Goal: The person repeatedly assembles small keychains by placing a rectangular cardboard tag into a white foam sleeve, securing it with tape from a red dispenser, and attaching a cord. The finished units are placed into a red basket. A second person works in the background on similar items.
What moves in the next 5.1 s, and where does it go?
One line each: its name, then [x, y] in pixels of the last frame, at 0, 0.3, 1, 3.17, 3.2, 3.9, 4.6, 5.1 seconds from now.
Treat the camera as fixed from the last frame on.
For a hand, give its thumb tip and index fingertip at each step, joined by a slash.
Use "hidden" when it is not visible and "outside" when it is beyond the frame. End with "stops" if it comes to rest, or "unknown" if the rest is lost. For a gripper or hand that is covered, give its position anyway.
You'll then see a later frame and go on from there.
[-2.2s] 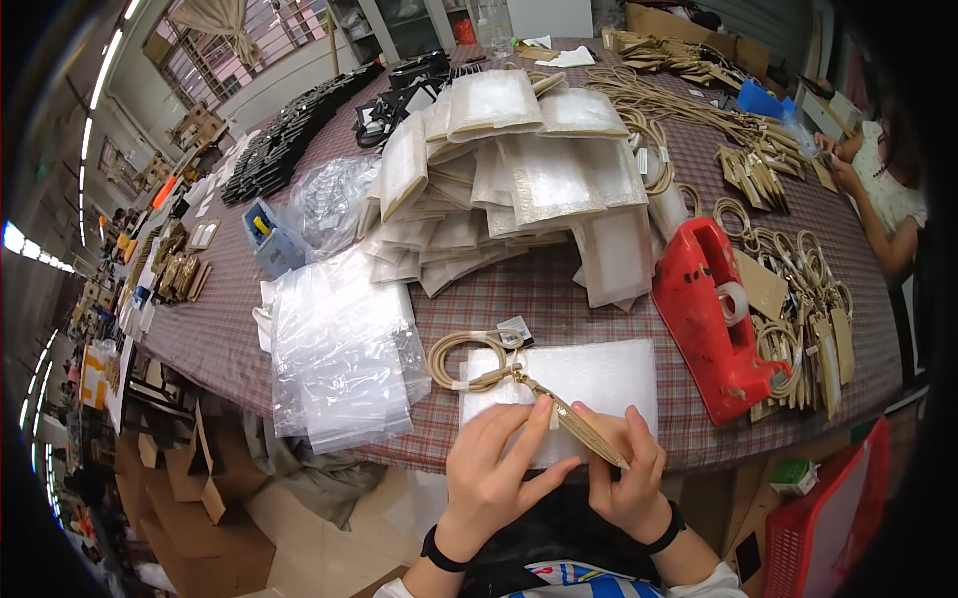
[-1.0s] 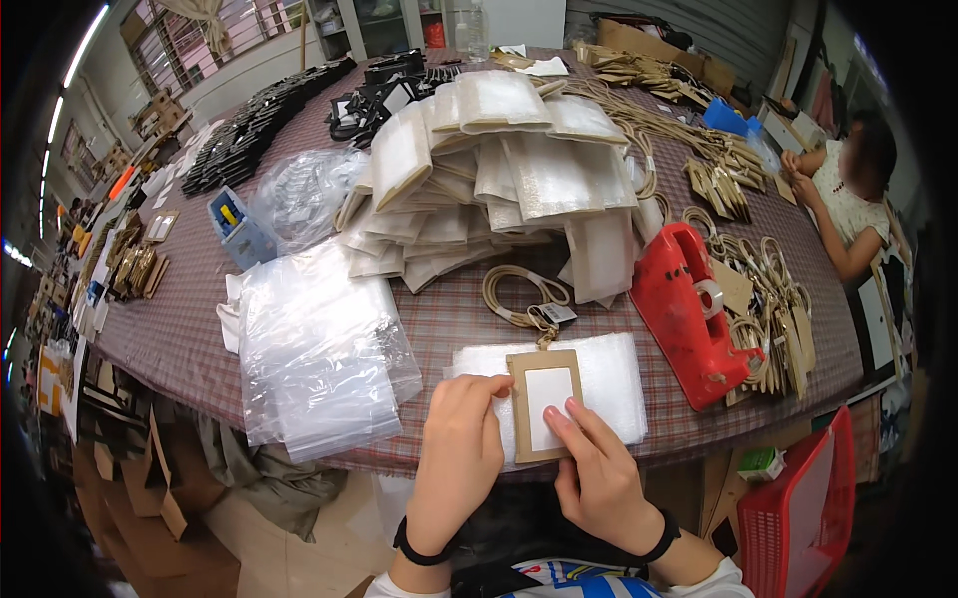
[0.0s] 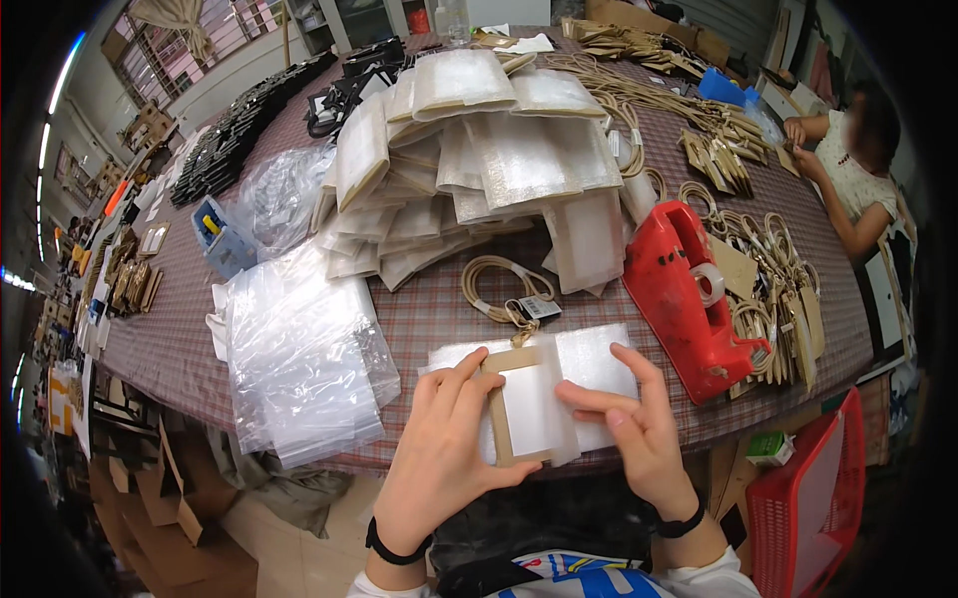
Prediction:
left hand: [525, 466]/[499, 380] [504, 444]/[445, 366] [470, 405]/[455, 387] [548, 464]/[533, 398] [551, 467]/[534, 398] [579, 465]/[540, 399] [571, 466]/[526, 402] [564, 459]/[518, 396]
right hand: [599, 419]/[606, 352] [564, 451]/[566, 391] [590, 427]/[596, 367] [565, 456]/[555, 430] [566, 457]/[554, 433] [567, 368]/[530, 321] [734, 337]/[737, 319] [748, 338]/[744, 346]

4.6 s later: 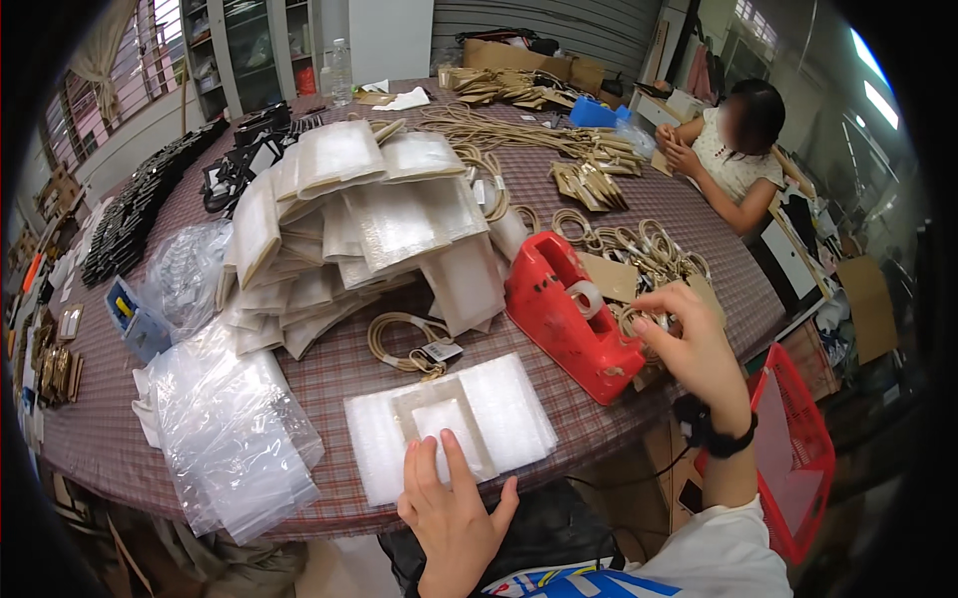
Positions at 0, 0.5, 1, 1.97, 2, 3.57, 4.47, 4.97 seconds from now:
tan card holder with cord: [445, 431] [441, 429] [437, 430] [428, 431] [426, 431] [367, 150] stops
white foam sheet: [445, 428] [441, 426] [437, 427] [427, 429] [426, 429] [367, 150] stops
tan card holder with cord: [608, 277] [608, 277] [608, 277] [608, 277] [608, 277] [608, 277] [672, 233] [440, 399]
piece of clear tape: hidden [618, 319] [619, 340] [433, 416] [432, 415] hidden hidden hidden
right hand: [619, 337]/[619, 321] [633, 334]/[632, 342] [633, 344]/[634, 300] [460, 464]/[421, 382] [462, 461]/[428, 369] [663, 173]/[656, 121] [704, 231]/[690, 155] [488, 403]/[484, 316]

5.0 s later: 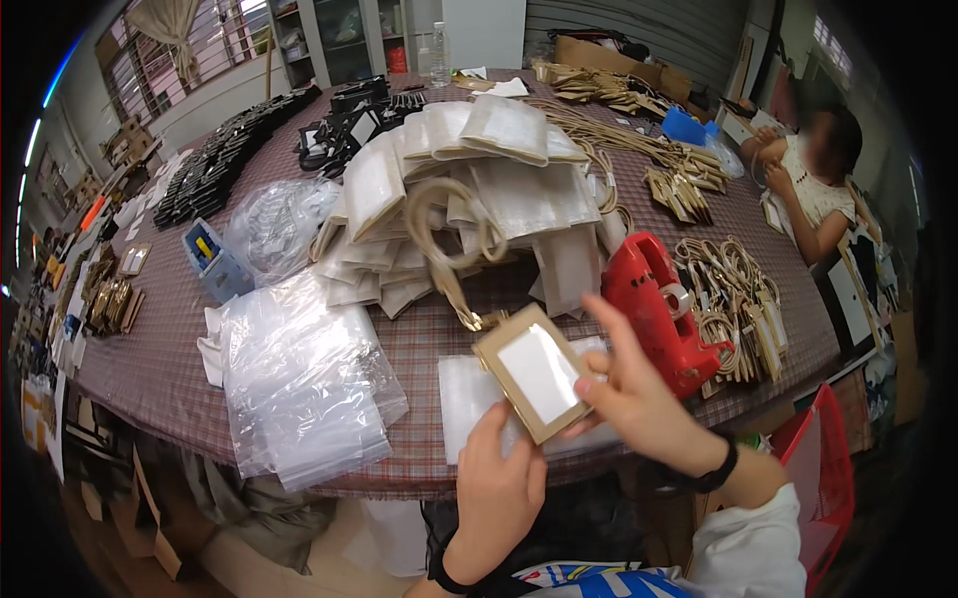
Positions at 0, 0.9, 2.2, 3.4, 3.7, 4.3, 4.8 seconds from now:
tan card holder with cord: [537, 372] [535, 407] [533, 402] stops
white foam sheet: [516, 411] [516, 411] [535, 405] [524, 398] stops
left hand: [531, 449]/[531, 415] [534, 459]/[497, 356] [535, 456]/[496, 359] [550, 423]/[531, 404] [563, 466]/[540, 414] [563, 465]/[542, 412] [545, 466]/[535, 416]
right hand: [576, 384]/[583, 302] [589, 413]/[623, 335] [568, 434]/[576, 368] [552, 442]/[565, 372] [600, 382]/[592, 358] [550, 362]/[552, 316] [703, 350]/[695, 351]

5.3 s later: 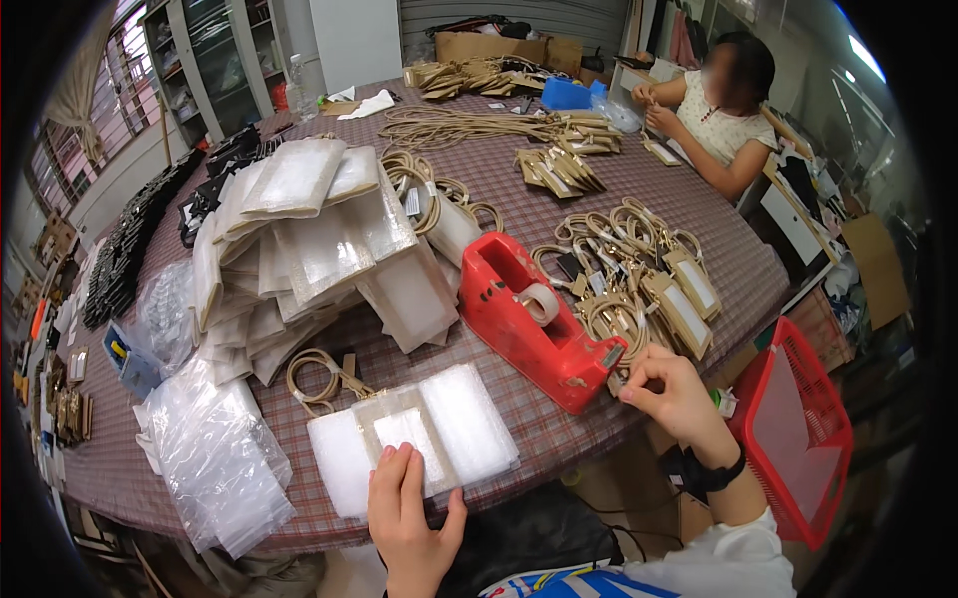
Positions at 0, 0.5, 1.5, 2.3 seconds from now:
tan card holder with cord: [406, 443] [407, 444] [423, 430] [418, 434]
piece of clear tape: [620, 384] [623, 376] hidden [428, 438]
left hand: [446, 499]/[413, 456] [449, 499]/[415, 457] [480, 474]/[439, 444] [464, 511]/[432, 484]
right hand: [621, 388]/[631, 391] [624, 379]/[624, 316] unknown

